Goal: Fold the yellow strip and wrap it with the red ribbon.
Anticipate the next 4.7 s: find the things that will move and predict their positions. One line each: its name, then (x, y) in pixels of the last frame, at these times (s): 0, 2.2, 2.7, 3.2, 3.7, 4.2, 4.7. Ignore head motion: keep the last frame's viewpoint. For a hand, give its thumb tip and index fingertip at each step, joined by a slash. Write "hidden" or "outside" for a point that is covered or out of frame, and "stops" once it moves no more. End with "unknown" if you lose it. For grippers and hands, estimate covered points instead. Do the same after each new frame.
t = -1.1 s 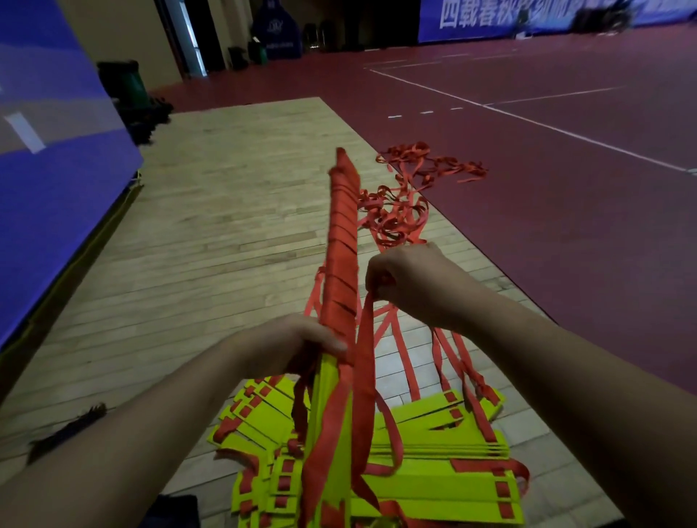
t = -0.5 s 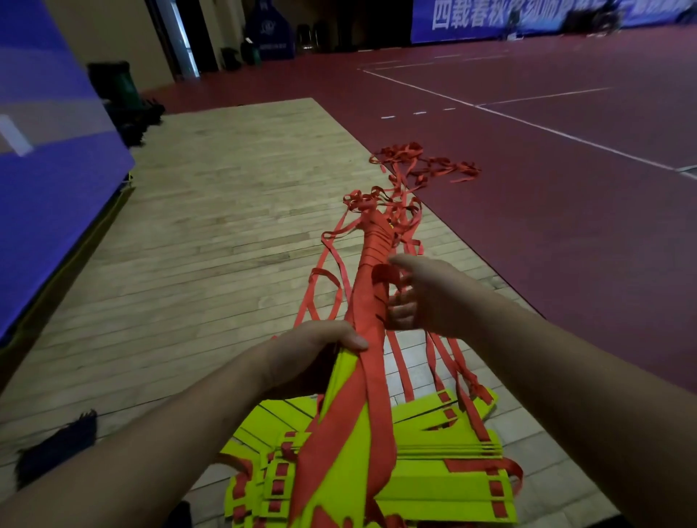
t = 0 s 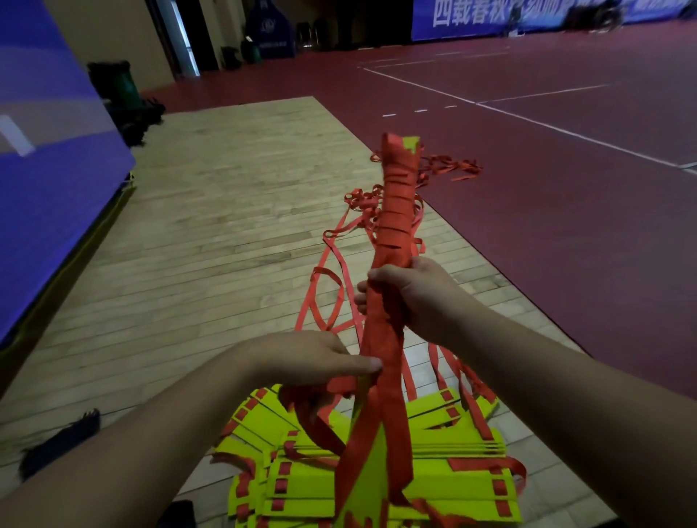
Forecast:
yellow strip bundle wrapped in red ribbon: (384, 316) (354, 276) (366, 313) (397, 324) (424, 286) (459, 285) (486, 236)
left hand: (386, 359)/(346, 392) (372, 329)/(366, 321) unknown
right hand: (366, 276)/(363, 272) (385, 236)/(392, 246) (388, 252)/(366, 242) (388, 240)/(437, 256) (393, 237)/(401, 239) (430, 202)/(437, 205) (442, 209)/(448, 210)

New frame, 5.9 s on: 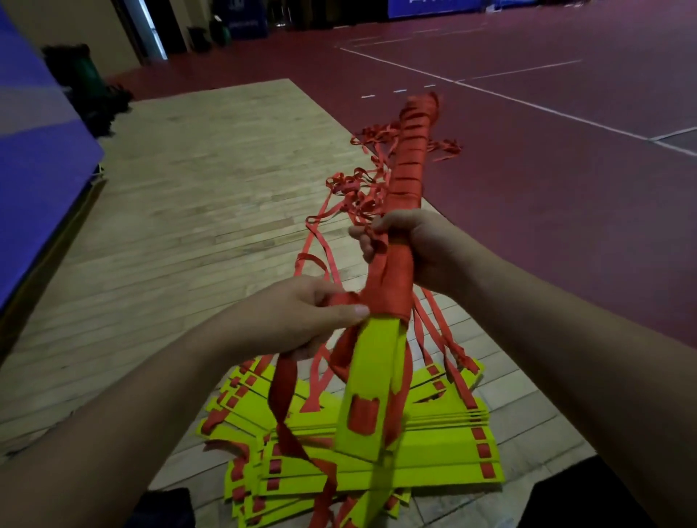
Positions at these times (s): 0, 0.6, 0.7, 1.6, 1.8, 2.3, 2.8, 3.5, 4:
yellow strip bundle wrapped in red ribbon: (392, 272) (364, 256) (369, 262) (366, 272) (369, 268) (369, 254) (379, 229) (386, 217) (381, 258)
left hand: (367, 309)/(344, 329) (376, 304)/(368, 301) (373, 295)/(378, 292) (377, 357)/(403, 328) (388, 348)/(370, 358) (376, 338)/(388, 326) (410, 339)/(369, 333) (380, 337)/(371, 327) (361, 358)/(401, 359)
right hand: (367, 232)/(361, 227) (354, 215)/(357, 198) (353, 206)/(344, 207) (337, 217)/(316, 210) (333, 241)/(328, 230) (376, 173)/(353, 186) (348, 210)/(354, 214) (352, 188)/(366, 182) (383, 166)/(363, 181)

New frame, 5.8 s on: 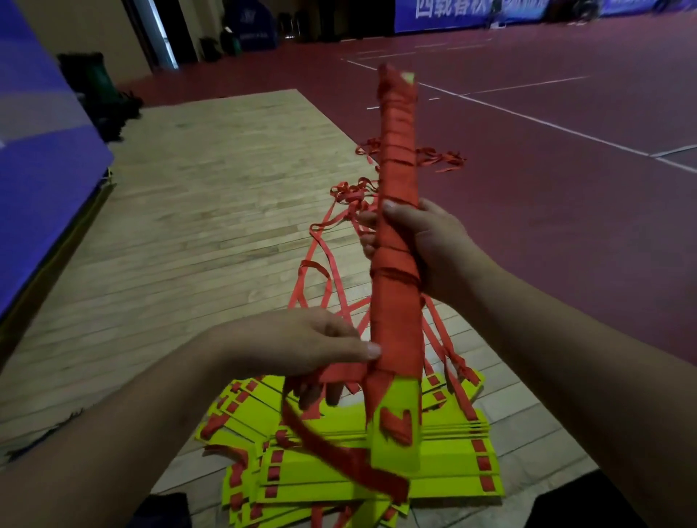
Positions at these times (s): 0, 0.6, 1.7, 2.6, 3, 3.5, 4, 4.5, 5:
yellow strip bundle wrapped in red ribbon: (396, 267) (380, 269) (406, 249) (399, 228) (383, 240) (375, 242) (378, 269) (375, 244) (389, 276)
left hand: (380, 357)/(363, 376) (373, 339)/(387, 341) (355, 272)/(367, 327) (363, 312)/(383, 308) (410, 313)/(391, 336) (413, 343)/(399, 340) (401, 356)/(393, 353) (372, 338)/(348, 331) (364, 359)/(379, 335)
right hand: (379, 208)/(370, 209) (365, 217)/(344, 214) (380, 192)/(380, 207) (372, 201)/(378, 215) (361, 200)/(362, 210) (376, 185)/(359, 205) (360, 211)/(351, 215) (400, 196)/(363, 214) (379, 199)/(371, 215)

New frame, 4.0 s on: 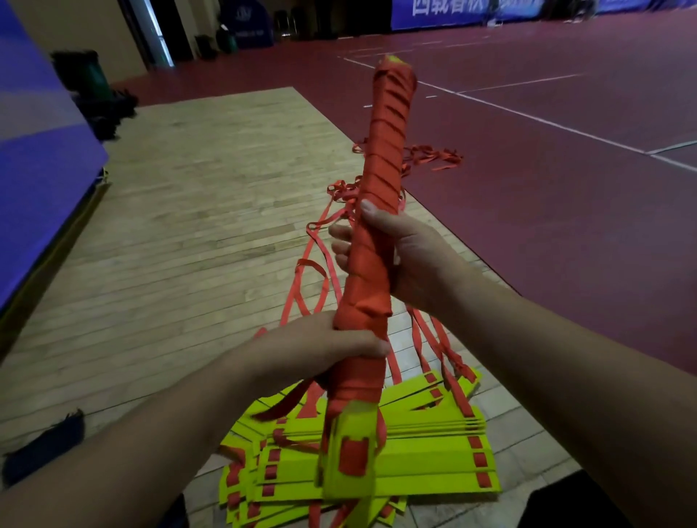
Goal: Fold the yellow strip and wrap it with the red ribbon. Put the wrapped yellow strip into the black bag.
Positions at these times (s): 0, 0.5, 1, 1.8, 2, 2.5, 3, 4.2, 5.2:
yellow strip bundle wrapped in red ribbon: (370, 267) (368, 241) (381, 273) (384, 278) (376, 280) (377, 284) (369, 283) (257, 252) (165, 422)
black drawstring bag: (158, 520) (158, 520) (158, 520) (158, 520) (158, 520) (158, 520) (158, 520) (158, 520) outside
left hand: (393, 353)/(386, 350) (366, 336)/(342, 329) (357, 357)/(373, 332) (395, 368)/(357, 334) (379, 357)/(352, 342) (381, 370)/(370, 370) (363, 335)/(357, 332) (248, 259)/(258, 259) (128, 493)/(118, 497)
right hand: (353, 209)/(344, 212) (393, 193)/(356, 212) (371, 196)/(363, 213) (367, 223)/(389, 220) (367, 211)/(378, 222) (343, 229)/(355, 237) (345, 220)/(363, 233) (281, 242)/(243, 268) (158, 425)/(171, 436)

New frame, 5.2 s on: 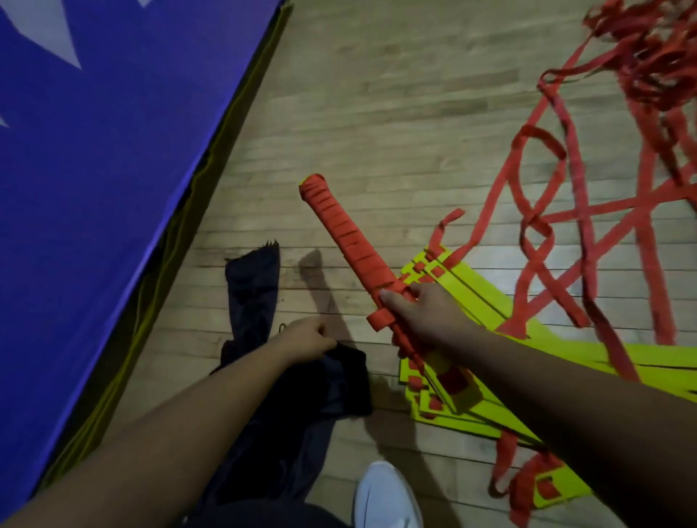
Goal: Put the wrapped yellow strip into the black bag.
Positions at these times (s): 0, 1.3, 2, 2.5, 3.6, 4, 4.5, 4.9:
yellow strip bundle wrapped in red ribbon: (387, 294) outside outside hidden outside outside outside outside
black drawstring bag: (310, 386) hidden hidden hidden outside hidden outside hidden
left hand: (333, 343)/(324, 342) outside/(606, 6) unknown
right hand: (380, 295)/(389, 312) outside unknown

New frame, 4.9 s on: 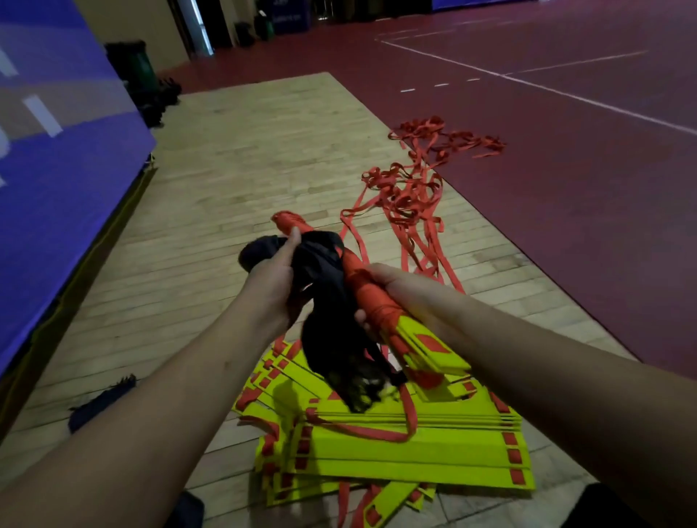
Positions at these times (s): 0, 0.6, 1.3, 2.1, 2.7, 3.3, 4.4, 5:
yellow strip bundle wrapped in red ribbon: (368, 296) (406, 271) (399, 270) (374, 272) (403, 272) (386, 284) (334, 322) (379, 328)
black drawstring bag: (327, 316) (368, 342) (348, 358) (320, 380) (364, 344) (326, 330) (226, 323) (338, 287)
left hand: (303, 223)/(324, 249) (332, 279)/(320, 269) (318, 308)/(323, 313) (290, 268)/(296, 269) (306, 297)/(314, 300) (276, 256)/(287, 263) (178, 214)/(188, 213) (340, 264)/(360, 262)
right hand: (356, 271)/(355, 291) (391, 250)/(387, 267) (387, 245)/(383, 265) (365, 256)/(365, 280) (393, 250)/(390, 272) (376, 268)/(379, 289) (334, 317)/(346, 337) (369, 298)/(368, 305)

